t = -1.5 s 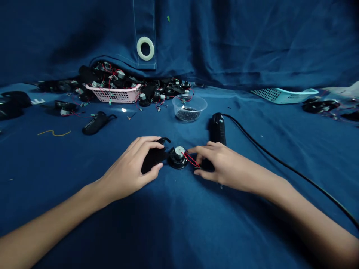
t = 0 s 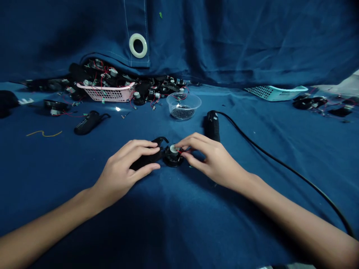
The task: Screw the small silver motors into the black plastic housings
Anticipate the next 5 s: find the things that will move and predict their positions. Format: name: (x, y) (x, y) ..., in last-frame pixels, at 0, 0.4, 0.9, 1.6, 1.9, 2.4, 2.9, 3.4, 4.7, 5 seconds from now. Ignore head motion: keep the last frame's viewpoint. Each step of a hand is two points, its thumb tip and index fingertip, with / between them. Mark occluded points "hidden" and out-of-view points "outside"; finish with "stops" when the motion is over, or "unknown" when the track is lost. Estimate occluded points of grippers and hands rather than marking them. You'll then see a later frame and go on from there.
black oval plastic housing: (154, 157) (154, 159) (158, 163) (158, 163) (157, 163) (159, 166) (158, 166) (160, 166) (160, 161) (160, 161)
small silver motor with red wires: (174, 151) (176, 152) (176, 156) (175, 157) (175, 156) (176, 157) stops
left hand: (158, 164)/(160, 152) (156, 166)/(161, 154) (164, 177)/(166, 164) (163, 180)/(167, 164) (163, 178)/(168, 164) (155, 173)/(168, 164) (155, 172)/(168, 164) (152, 172)/(167, 163) (154, 174)/(168, 168) (155, 174)/(169, 169)
right hand: (185, 155)/(176, 149) (179, 160)/(173, 147) (178, 161)/(174, 154) (176, 162)/(174, 155) (175, 166)/(172, 154) (171, 179)/(166, 150) (173, 173)/(166, 151) (171, 175)/(166, 149) (177, 169)/(172, 152) (176, 176)/(169, 153)

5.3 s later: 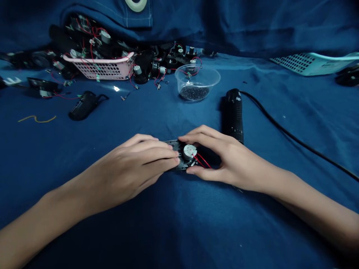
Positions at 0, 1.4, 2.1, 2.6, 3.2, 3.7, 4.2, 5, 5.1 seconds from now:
right hand: (188, 173)/(177, 142) (206, 143)/(203, 140) (190, 176)/(179, 140) (189, 171)/(178, 141) (186, 175)/(176, 133) (186, 170)/(178, 144) (187, 171)/(178, 143) (206, 161)/(194, 146) (209, 156)/(194, 146)

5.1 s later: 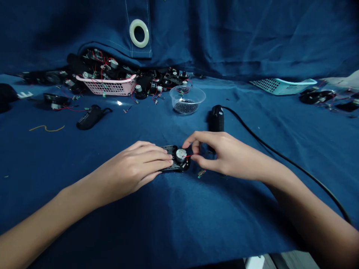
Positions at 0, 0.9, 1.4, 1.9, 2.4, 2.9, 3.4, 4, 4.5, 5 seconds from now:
black oval plastic housing: (167, 158) (166, 159) (167, 157) (168, 158) (169, 163) (169, 162) (169, 170) (188, 169) (187, 153) (187, 153)
small silver motor with red wires: (181, 155) (181, 154) (181, 154) (179, 155) (182, 155) (182, 156) (182, 157) (170, 147) (163, 151) (163, 151)
black corded electric screwdriver: (217, 121) (217, 121) (217, 121) (217, 121) (217, 121) (217, 121) (217, 121) (216, 127) (244, 120) (236, 125)
left hand: (161, 170)/(174, 165) (161, 171)/(173, 164) (162, 171)/(174, 164) (162, 172)/(175, 164) (164, 175)/(176, 165) (164, 173)/(178, 167) (170, 170)/(180, 160) (176, 154)/(170, 147) (182, 111)/(168, 118) (189, 112)/(194, 105)
right hand: (194, 157)/(184, 150) (184, 168)/(176, 143) (176, 171)/(170, 147) (180, 173)/(169, 147) (175, 177)/(168, 145) (176, 177)/(173, 150) (183, 163)/(175, 134) (210, 128)/(219, 129) (242, 111)/(240, 120) (233, 115)/(233, 125)

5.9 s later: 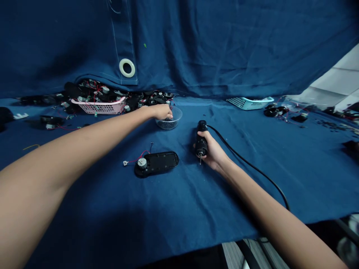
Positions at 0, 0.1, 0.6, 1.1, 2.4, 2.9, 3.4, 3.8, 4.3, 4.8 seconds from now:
black corded electric screwdriver: (201, 140) (201, 140) (201, 139) (202, 138) (196, 141) (196, 141) (195, 142) (196, 143) stops
right hand: (198, 132)/(201, 140) (198, 133)/(201, 140) (197, 133)/(201, 141) (199, 130)/(203, 139) (192, 133)/(185, 144) (191, 134)/(184, 145) (190, 134)/(184, 145) (190, 137)/(183, 147) stops

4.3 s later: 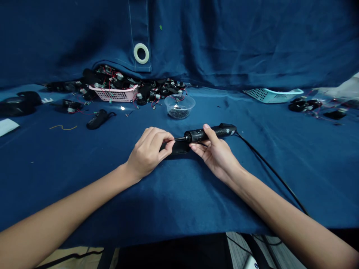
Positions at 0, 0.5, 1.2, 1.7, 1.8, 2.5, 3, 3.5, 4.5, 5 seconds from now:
black oval plastic housing: (174, 148) (174, 148) (174, 148) (168, 147) (168, 147) (167, 148) (173, 152) (187, 155) stops
small silver motor with red wires: hidden hidden hidden (154, 146) (153, 147) (153, 146) (159, 150) (173, 154) stops
black corded electric screwdriver: (210, 133) (211, 132) (213, 131) (218, 129) (217, 129) (216, 130) (223, 126) (250, 94) (212, 97) (213, 96)
tiny black screw: (174, 140) (172, 138) (179, 134) (182, 132) (182, 132) (180, 134) (183, 131) (192, 127) (176, 149) (176, 149)
left hand: (168, 141)/(172, 141) (169, 142)/(170, 138) (171, 141)/(175, 137) (161, 160)/(166, 136) (161, 160)/(166, 135) (163, 158)/(167, 137) (167, 163)/(169, 144) (176, 170)/(179, 148) (179, 169)/(178, 148) (179, 169)/(179, 147)
right hand: (203, 125)/(195, 135) (204, 124)/(197, 133) (205, 123)/(198, 133) (212, 120)/(206, 128) (211, 120)/(204, 129) (210, 122)/(203, 129) (217, 117)/(209, 124) (234, 91)/(234, 97) (189, 104)/(200, 103) (187, 104)/(199, 101)

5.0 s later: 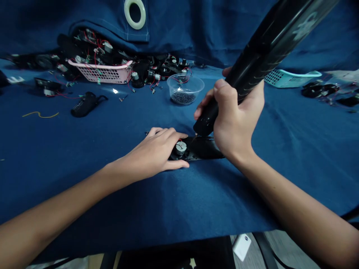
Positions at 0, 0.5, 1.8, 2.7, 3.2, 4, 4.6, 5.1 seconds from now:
black oval plastic housing: (198, 149) (199, 148) (198, 149) (199, 148) (199, 149) (199, 147) (204, 154) (204, 154)
small silver motor with red wires: (181, 147) (181, 147) (181, 147) (181, 147) (181, 148) (181, 147) (187, 153) (187, 153)
black corded electric screwdriver: (256, 62) (259, 62) (235, 50) (224, 42) (238, 48) (287, 46) (250, 89) (234, 99)
tiny black screw: (190, 143) hidden hidden hidden hidden (196, 136) (190, 135) (183, 134)
left hand: (189, 165)/(188, 139) (189, 166)/(186, 139) (188, 165)/(185, 138) (188, 165)/(186, 138) (189, 165)/(184, 142) (191, 161)/(189, 134) (188, 139)/(186, 139) (181, 135)/(179, 142)
right hand: (211, 78)/(226, 74) (213, 77)/(229, 75) (187, 93)/(202, 71) (180, 122)/(192, 118) (181, 114)/(190, 128) (217, 84)/(213, 104) (223, 79)/(208, 104) (211, 91)/(197, 114)

